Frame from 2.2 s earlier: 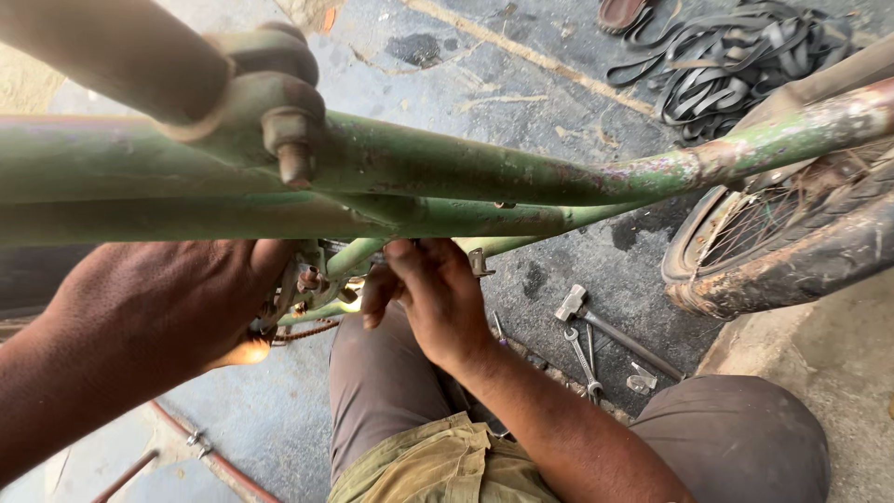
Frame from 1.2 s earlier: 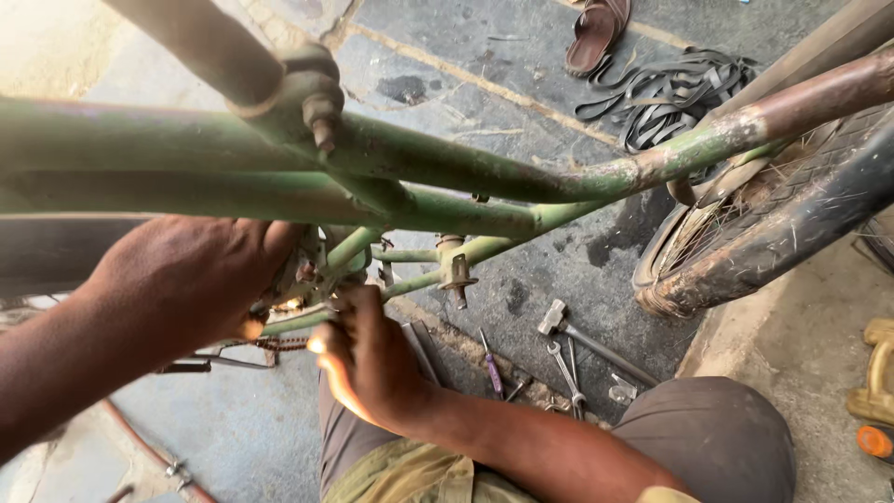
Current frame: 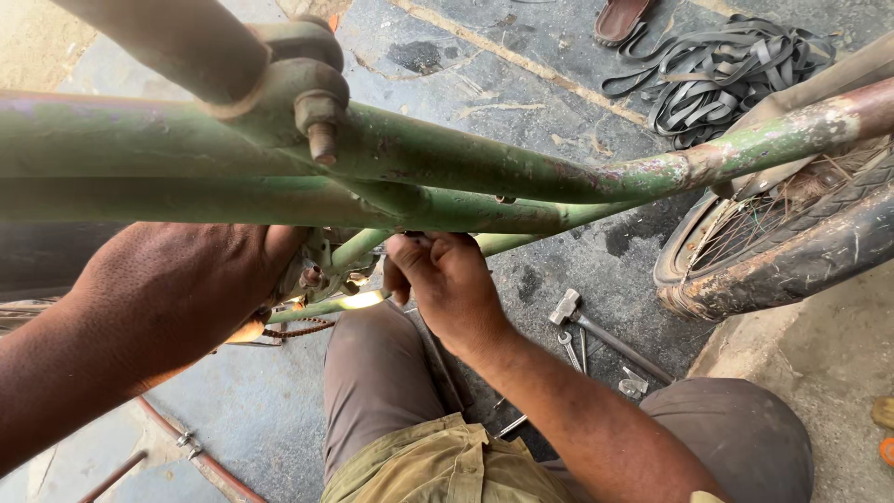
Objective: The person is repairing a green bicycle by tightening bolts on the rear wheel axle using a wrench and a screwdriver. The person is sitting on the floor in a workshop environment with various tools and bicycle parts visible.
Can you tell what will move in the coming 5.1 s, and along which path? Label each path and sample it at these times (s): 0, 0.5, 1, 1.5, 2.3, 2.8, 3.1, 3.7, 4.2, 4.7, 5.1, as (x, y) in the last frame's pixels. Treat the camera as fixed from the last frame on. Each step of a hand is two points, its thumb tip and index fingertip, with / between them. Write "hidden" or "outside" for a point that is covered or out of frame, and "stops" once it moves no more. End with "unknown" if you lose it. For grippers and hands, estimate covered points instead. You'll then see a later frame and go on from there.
green bicycle: (416, 207) (417, 209) (417, 208) (416, 208) (408, 206) (418, 209) (418, 208) (411, 202) (399, 201) (408, 206) (416, 209)
small steel wrench: (412, 238) (376, 263) (343, 287) (311, 309) (385, 263) (391, 259) (358, 281) (299, 321) (305, 324) (379, 274) (390, 262)
left hand: (251, 253)/(277, 204) (253, 244)/(284, 197) (246, 245)/(280, 200) (255, 267)/(281, 206) (271, 280)/(265, 232) (256, 265)/(278, 213) (256, 261)/(280, 211) (259, 287)/(276, 212) (251, 279)/(253, 230) (261, 282)/(265, 225) (257, 276)/(274, 216)
right hand: (390, 242)/(381, 258) (405, 227)/(401, 255) (406, 249)/(409, 270) (301, 333)/(315, 318) (390, 263)/(381, 266) (409, 239)/(408, 257) (414, 218)/(403, 231) (298, 352)/(303, 327) (310, 336)/(323, 312) (407, 276)/(392, 270) (412, 262)/(396, 258)

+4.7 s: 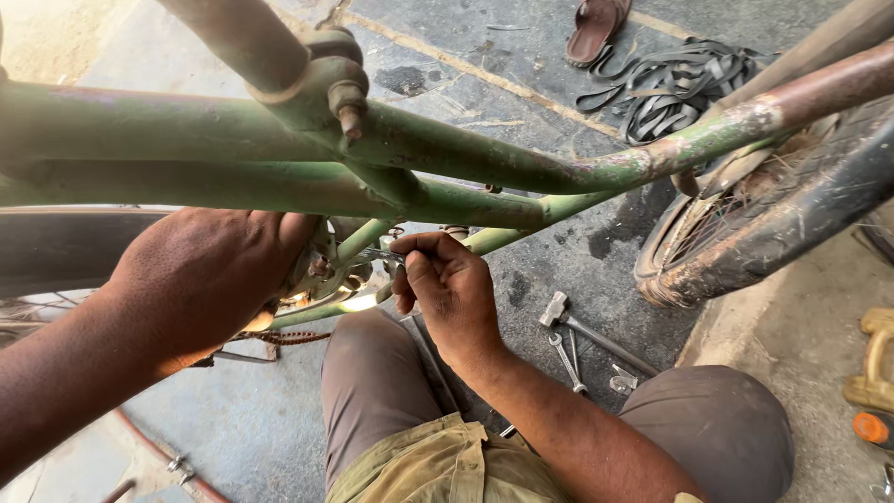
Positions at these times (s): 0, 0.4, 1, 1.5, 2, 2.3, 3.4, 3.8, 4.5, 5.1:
left hand: (277, 265)/(281, 214) (273, 261)/(289, 205) (275, 258)/(287, 202) (285, 247)/(297, 189) (285, 246)/(294, 196) (283, 249)/(295, 199) (290, 309)/(294, 202) (287, 311)/(288, 207) (281, 324)/(271, 215) (307, 313)/(295, 227)
right hand: (409, 256)/(395, 252) (414, 243)/(399, 241) (411, 207)/(392, 217) (420, 217)/(398, 225) (417, 215)/(402, 222) (406, 199)/(396, 216) (403, 240)/(385, 238) (396, 215)/(392, 224) (399, 327)/(394, 327) (377, 235)/(353, 223)

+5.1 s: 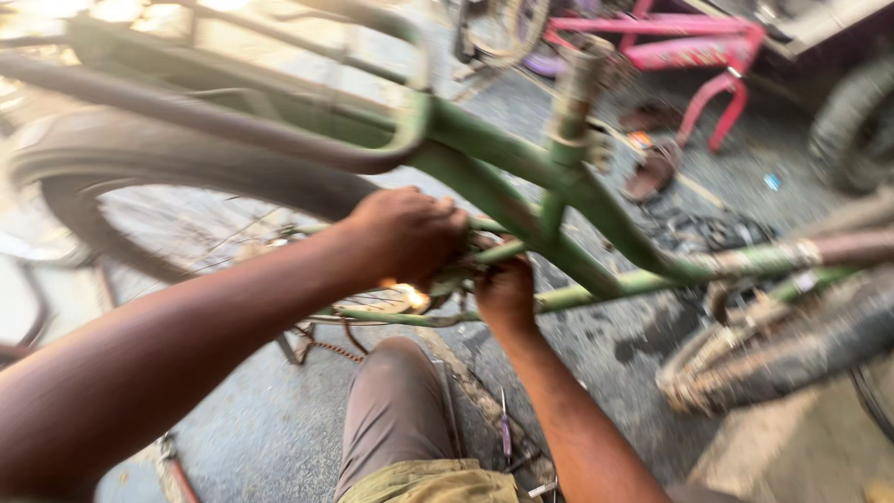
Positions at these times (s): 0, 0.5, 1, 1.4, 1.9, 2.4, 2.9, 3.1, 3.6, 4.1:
green bicycle: (545, 238) (546, 239) (534, 253) (534, 253) (525, 247) (529, 248) (528, 248) (533, 248) (525, 226) (493, 212)
small steel wrench: hidden hidden hidden hidden (514, 427) (513, 453) (506, 452) hidden hidden hidden
left hand: (426, 296)/(442, 230) (431, 303)/(460, 227) (423, 403)/(427, 359) (354, 416)/(345, 387) (433, 297)/(414, 241) (409, 307)/(388, 289) (368, 320)/(342, 311) (365, 316)/(331, 314) (349, 292)/(316, 297) (330, 244)/(308, 222)
right hand: (479, 260)/(467, 245) (476, 262)/(475, 243) (472, 276)/(469, 254) (517, 399)/(515, 394) (504, 425)/(508, 417) (520, 464)/(519, 450) (517, 460)/(511, 448) (513, 449)/(504, 437) (810, 233)/(743, 200) outside

